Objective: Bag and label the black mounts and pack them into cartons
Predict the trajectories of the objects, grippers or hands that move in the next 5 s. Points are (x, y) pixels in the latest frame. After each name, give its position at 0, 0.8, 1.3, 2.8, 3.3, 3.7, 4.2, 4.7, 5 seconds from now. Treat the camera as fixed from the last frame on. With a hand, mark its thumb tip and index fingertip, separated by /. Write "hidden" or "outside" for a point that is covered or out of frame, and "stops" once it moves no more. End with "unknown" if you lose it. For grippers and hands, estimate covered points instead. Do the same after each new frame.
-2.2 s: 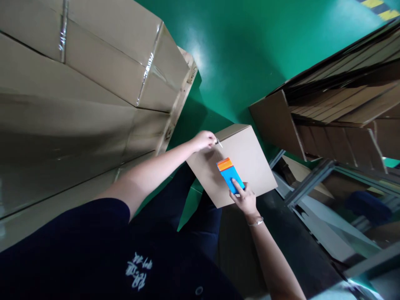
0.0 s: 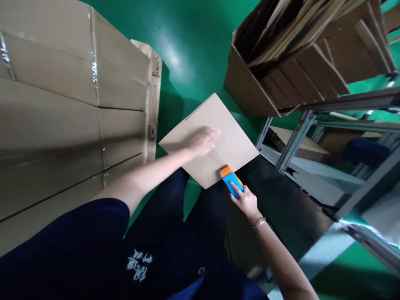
brown cardboard carton: (209, 142) (208, 139) (207, 137) (208, 143) (207, 141) (211, 155) (217, 175) stops
blue and orange tape dispenser: (232, 182) (233, 175) (229, 187) (172, 212) (197, 178) (196, 207) (184, 210) (175, 197) (174, 195)
right hand: (231, 193)/(231, 183) (237, 189)/(237, 179) (228, 194)/(235, 191) (164, 221)/(174, 213) (195, 182)/(200, 181) (191, 217)/(203, 213) (173, 230)/(188, 225) (163, 215)/(175, 205) (163, 211)/(174, 201)

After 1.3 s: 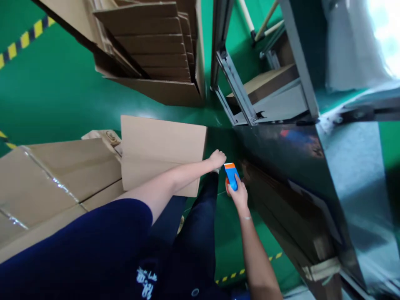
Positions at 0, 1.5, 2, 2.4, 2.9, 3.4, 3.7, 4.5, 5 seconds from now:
brown cardboard carton: (162, 155) (167, 159) (167, 157) (177, 166) (192, 179) (192, 179) (192, 179) (192, 184) (195, 191)
blue and orange tape dispenser: (232, 176) (194, 241) (200, 191) (216, 218) (196, 233) (182, 226) (183, 225) (202, 220) (367, 176)
left hand: (228, 163)/(224, 165) (205, 124)/(200, 128) (202, 124)/(199, 125) unknown
right hand: (228, 185)/(234, 175) (187, 256)/(194, 242) (193, 198)/(202, 193) (211, 234)/(223, 220) (189, 263)/(196, 248) (171, 254)/(178, 236) (172, 250)/(178, 232) (198, 234)/(205, 222) (364, 220)/(396, 204)

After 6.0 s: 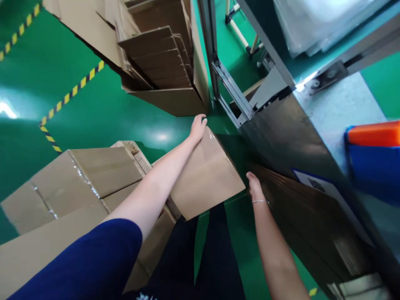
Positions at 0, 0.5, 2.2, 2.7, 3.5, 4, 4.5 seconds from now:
brown cardboard carton: (201, 173) (194, 173) (191, 178) (189, 171) (151, 163) (146, 148) (146, 148)
brown cardboard carton: hidden hidden hidden hidden hidden (277, 228) (300, 264)
bundle of flattened cartons: (312, 233) (312, 233) (312, 233) (312, 233) (312, 233) (312, 233) (321, 267)
left hand: (203, 124)/(206, 121) (197, 163)/(194, 151) (190, 205)/(191, 201) (166, 192)/(170, 189) unknown

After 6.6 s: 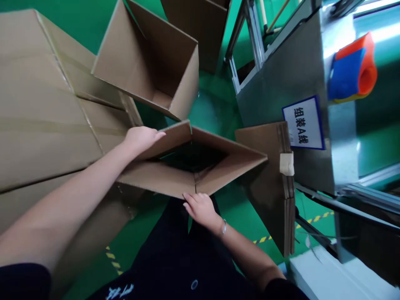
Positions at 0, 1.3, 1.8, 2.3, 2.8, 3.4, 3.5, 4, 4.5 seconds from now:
brown cardboard carton: (191, 163) (173, 137) (173, 137) (183, 162) (181, 166) (195, 179) (193, 179) (190, 178) (186, 166)
bundle of flattened cartons: (270, 182) (269, 182) (267, 156) stops
left hand: (163, 137)/(153, 142) (144, 153)/(140, 154) (146, 154)/(143, 154) unknown
right hand: (186, 201)/(184, 192) (281, 180)/(285, 166) (231, 157)/(229, 144) (220, 200)/(222, 193) (210, 165)/(210, 147) (202, 141)/(198, 134) (201, 132)/(198, 129) (197, 167)/(194, 157) (215, 149)/(215, 138)

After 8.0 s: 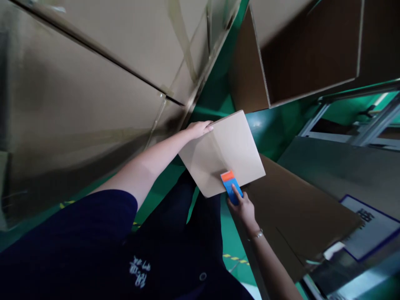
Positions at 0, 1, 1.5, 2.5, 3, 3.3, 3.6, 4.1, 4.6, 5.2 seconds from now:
blue and orange tape dispenser: (232, 187) (248, 211) (243, 199) (229, 214) (179, 226) (201, 195) (209, 202) (208, 238) (190, 239) (182, 219)
brown cardboard carton: (223, 153) (228, 158) (228, 159) (226, 160) (230, 161) (230, 160) (231, 163) (231, 198) stops
left hand: (214, 128)/(213, 121) (236, 202)/(240, 200) unknown
right hand: (230, 195)/(233, 182) (244, 222)/(245, 209) (235, 200)/(240, 196) (215, 212)/(227, 209) (167, 229)/(179, 222) (193, 195)/(201, 192) (207, 200)/(211, 198) (196, 241)/(211, 232) (178, 243)/(190, 232) (171, 225)/(184, 214)

